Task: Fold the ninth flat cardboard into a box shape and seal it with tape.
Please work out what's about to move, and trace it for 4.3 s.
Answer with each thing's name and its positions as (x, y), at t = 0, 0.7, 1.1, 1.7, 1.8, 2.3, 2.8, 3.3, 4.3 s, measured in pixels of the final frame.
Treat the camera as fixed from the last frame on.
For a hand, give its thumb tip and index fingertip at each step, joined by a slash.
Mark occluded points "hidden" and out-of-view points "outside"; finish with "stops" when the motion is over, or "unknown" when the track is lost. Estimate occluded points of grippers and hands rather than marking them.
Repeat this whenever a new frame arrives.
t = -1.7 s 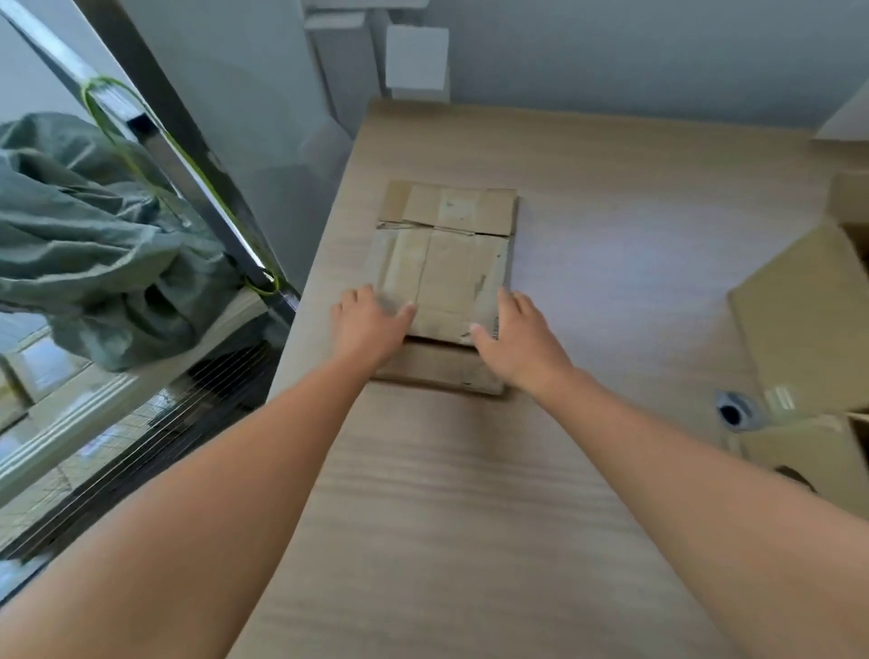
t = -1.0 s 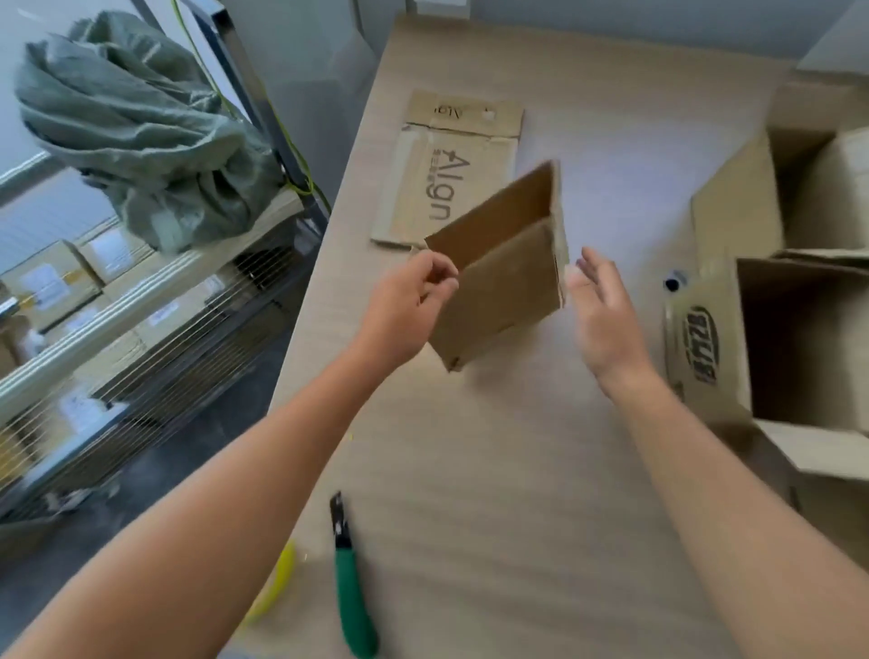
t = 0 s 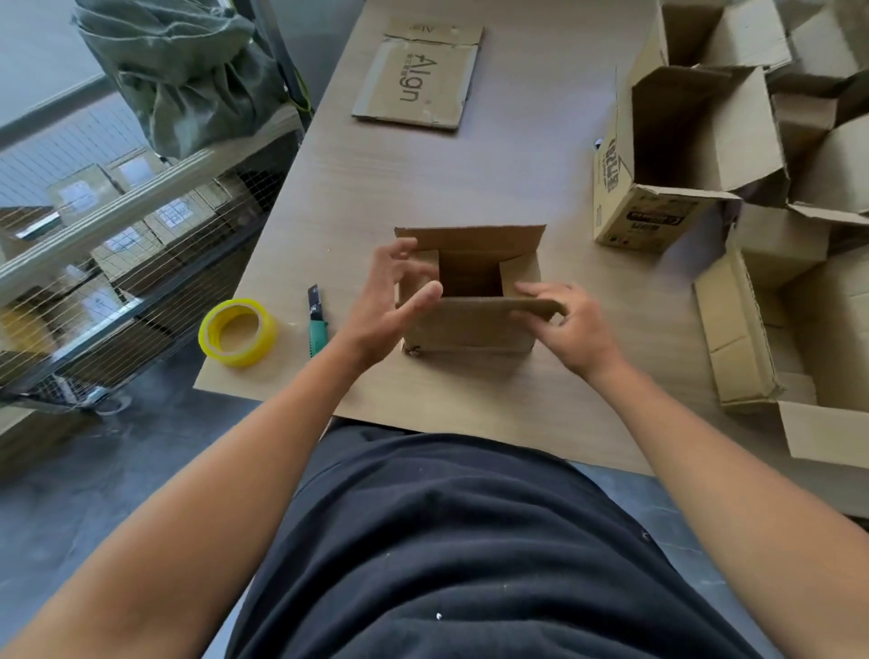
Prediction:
small plain cardboard box: (470, 289) (470, 307) (462, 324) (439, 318) (443, 318) (457, 320) (458, 313) (458, 313) (424, 316)
yellow tape roll: (238, 333) (238, 333) (238, 333) (227, 321) (211, 301) (413, 299) (411, 293) (412, 296) (312, 328)
left hand: (439, 286)/(417, 249) (422, 292)/(391, 268) (421, 308)/(400, 285) (245, 349)/(232, 342) (245, 334)/(231, 330) (409, 337)/(414, 316) (419, 337)/(408, 322) (418, 335)/(406, 325) (370, 299)/(361, 298)
right hand: (512, 317)/(513, 299) (518, 294)/(535, 259) (504, 333)/(530, 301) (439, 325)/(461, 294) (436, 325)/(458, 294) (448, 340)/(456, 312) (529, 331)/(525, 344) (525, 306)/(522, 325) (475, 281)/(489, 261)

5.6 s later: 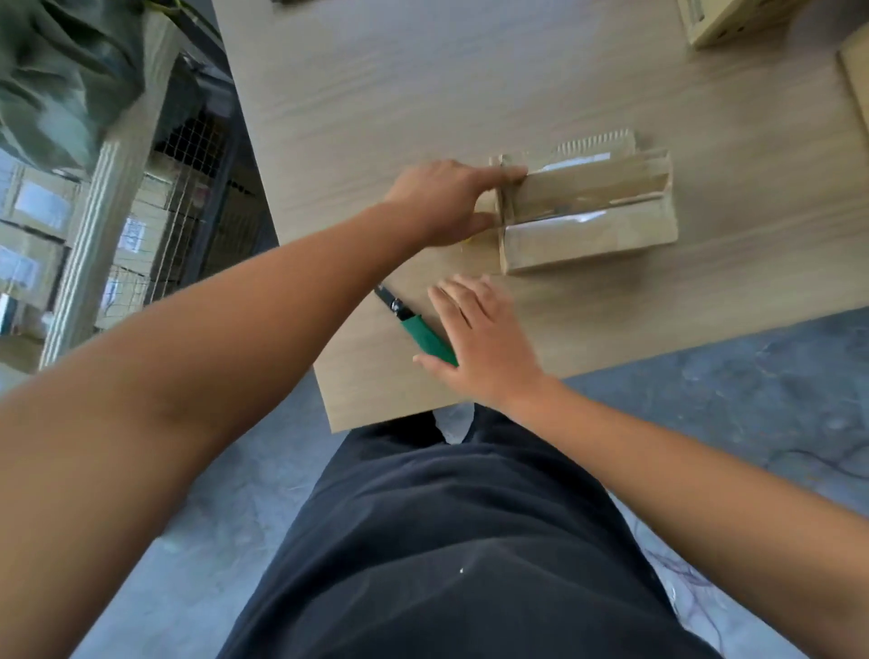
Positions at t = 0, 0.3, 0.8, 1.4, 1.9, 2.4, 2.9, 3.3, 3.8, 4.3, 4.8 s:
small plain cardboard box: (584, 208) (584, 208) (584, 208) (535, 205) (505, 222) (514, 222) (500, 230) stops
yellow tape roll: (468, 234) (461, 235) (447, 231) (402, 230) (362, 228) (392, 307) (358, 302) (427, 268) (413, 147) (416, 167) (411, 177)
green utility knife: (421, 330) (435, 317) (501, 206) (473, 276) (486, 299) (488, 268) (546, 272) (567, 214) (642, 122) (619, 111) (479, 167)
left hand: (495, 213)/(517, 162) (499, 212)/(520, 161) (464, 202)/(460, 196) (429, 236)/(420, 238) (406, 206)/(400, 207) (411, 268)/(424, 280) (401, 271)/(413, 279) (483, 223)/(490, 231) (479, 122)/(448, 128) (481, 139)/(467, 126) (432, 152)/(442, 147)
right hand: (423, 352)/(440, 291) (443, 341)/(462, 324) (507, 229)/(534, 223) (477, 271)/(501, 267) (471, 311)/(485, 311) (472, 294)/(504, 282) (493, 261)/(528, 263) (508, 210)/(522, 232) (590, 129)/(597, 140) (586, 124)/(602, 154) (486, 186)/(499, 198)

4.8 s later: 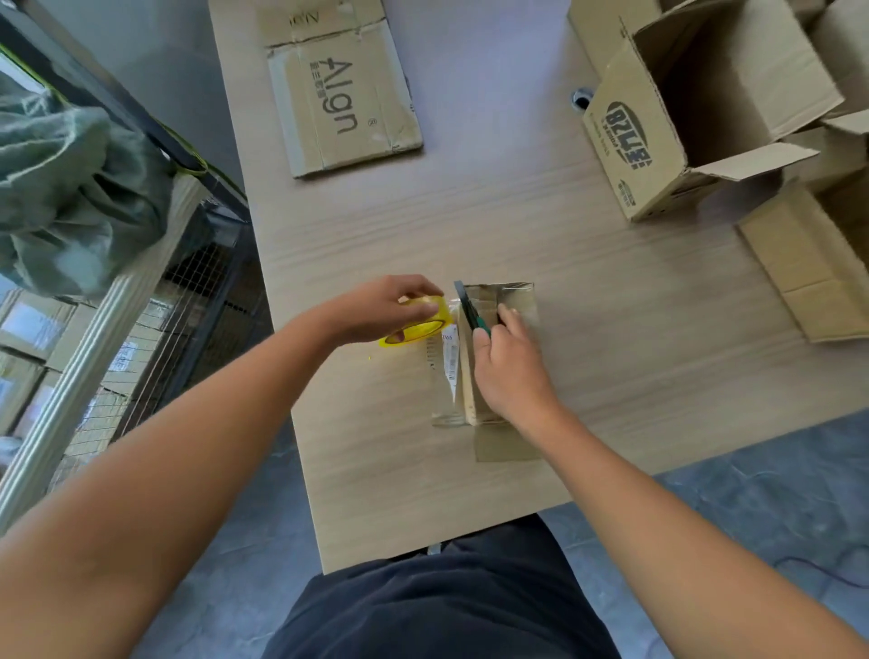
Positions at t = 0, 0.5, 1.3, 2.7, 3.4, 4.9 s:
yellow tape roll: (414, 323) (403, 339) (451, 453) (398, 448) (397, 442) (333, 457)
green utility knife: (474, 317) (460, 333) (525, 430) (648, 369) (499, 420) (444, 459)
left hand: (434, 304)/(441, 298) (423, 314)/(423, 320) (462, 423)/(479, 438) (467, 435)/(460, 435) (453, 422)/(443, 424) (391, 454)/(376, 411)
right hand: (480, 331)/(489, 337) (464, 341)/(479, 352) (479, 461)/(494, 443) (609, 380)/(623, 391) (497, 431)/(503, 448) (451, 475)/(461, 431)

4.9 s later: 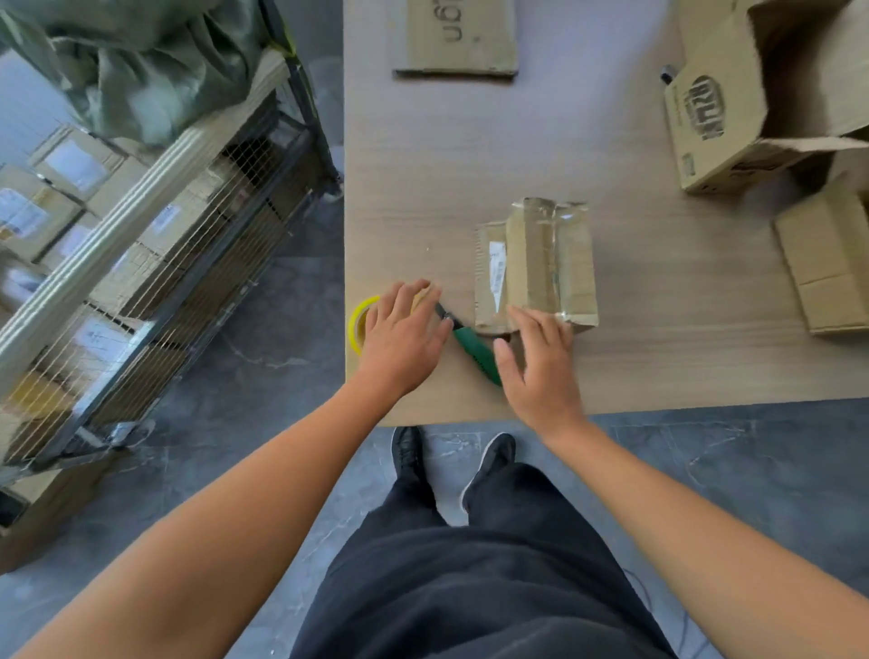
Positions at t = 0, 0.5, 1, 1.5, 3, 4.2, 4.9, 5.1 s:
small plain cardboard box: (546, 268) (538, 292) (550, 270) (536, 266) (558, 266) (569, 271) (572, 280) (572, 278)
left hand: (444, 320)/(435, 284) (541, 204)/(533, 189) (524, 196)/(510, 194) (534, 283)/(510, 262) (580, 348)/(560, 254) (578, 344)/(564, 259) (564, 297)/(535, 257) (567, 296)/(536, 262)
right hand: (502, 338)/(515, 309) (561, 217)/(571, 191) (611, 253)/(613, 232) (580, 294)/(583, 272) (584, 336)/(591, 267) (572, 310)/(578, 247) (595, 310)/(629, 259) (608, 306)/(632, 261)

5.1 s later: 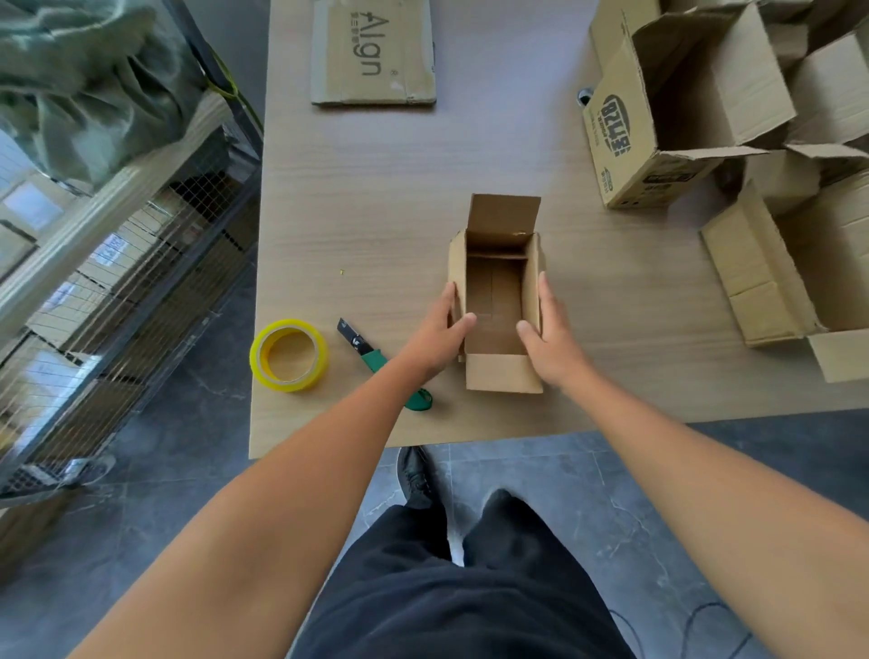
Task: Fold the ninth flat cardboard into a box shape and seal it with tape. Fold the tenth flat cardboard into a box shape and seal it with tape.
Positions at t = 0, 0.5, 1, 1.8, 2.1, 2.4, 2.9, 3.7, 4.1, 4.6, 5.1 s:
small plain cardboard box: (498, 296) (606, 282) (685, 281) (691, 276) stops
cardboard box printed 'Algn': hidden hidden hidden (382, 50) (393, 62) (464, 137) (525, 221) (482, 227) (477, 272) (470, 281) (480, 280)
left hand: (472, 313)/(446, 280) (589, 294)/(579, 292) (565, 191)/(554, 224) (329, 68)/(313, 72) (337, 56)/(330, 55) (444, 140)/(439, 136) (511, 270)/(502, 279) (455, 207)/(447, 230) (427, 284)/(369, 202) (430, 277)/(424, 270) (306, 401)/(290, 384)
right hand: (521, 323)/(543, 276) (721, 317)/(742, 271) (700, 219)/(704, 177) (398, 106)/(427, 84) (440, 95)/(461, 85) (575, 48)/(573, 49) (631, 212)/(658, 135) (569, 239)/(563, 226) (552, 248)/(603, 154) (522, 272)/(526, 247) (442, 296)/(445, 253)

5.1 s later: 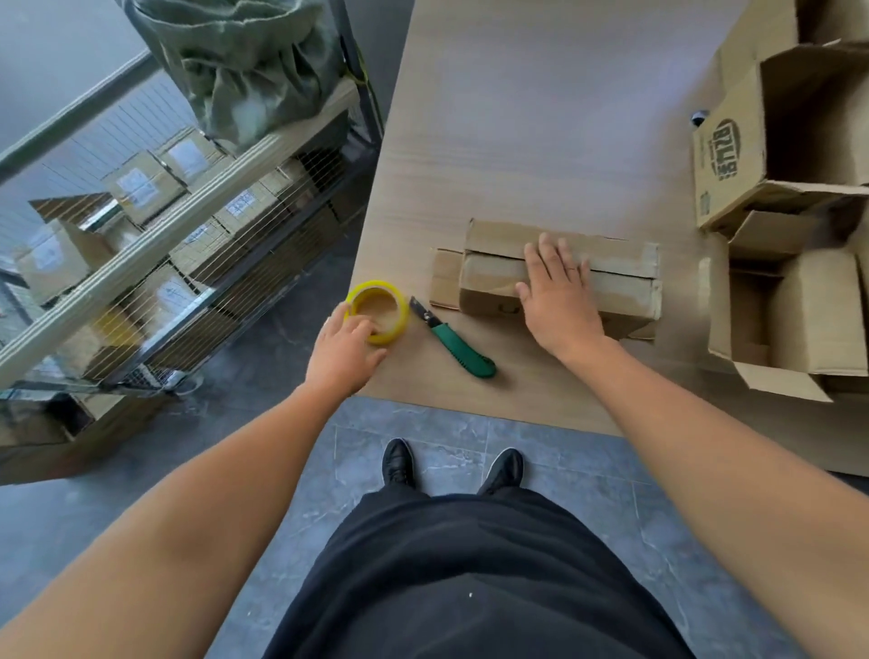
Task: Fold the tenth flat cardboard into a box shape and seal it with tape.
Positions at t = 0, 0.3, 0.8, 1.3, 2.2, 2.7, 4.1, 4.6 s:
cardboard box printed 'Algn': (557, 279) (563, 274) (562, 279) (562, 279) (562, 279) (568, 275) (542, 262) (542, 262)
yellow tape roll: (376, 311) (358, 278) (496, 238) (515, 240) (507, 241) (512, 241) (445, 257) (452, 251)
green utility knife: (455, 341) (455, 341) (455, 341) (455, 341) (455, 341) (455, 341) (465, 347) (497, 256)
left hand: (383, 353)/(372, 336) (357, 309)/(356, 301) (477, 269)/(483, 258) (535, 274)/(515, 260) (538, 277)/(509, 261) (532, 275)/(512, 259) (479, 238)/(468, 224) (456, 227)/(453, 231)
right hand: (522, 282)/(532, 245) (525, 283)/(521, 243) (527, 273)/(535, 236) (572, 250)/(572, 256) (651, 286)/(649, 293) (582, 260)/(597, 225) (455, 356)/(471, 350) (471, 258)/(488, 277)

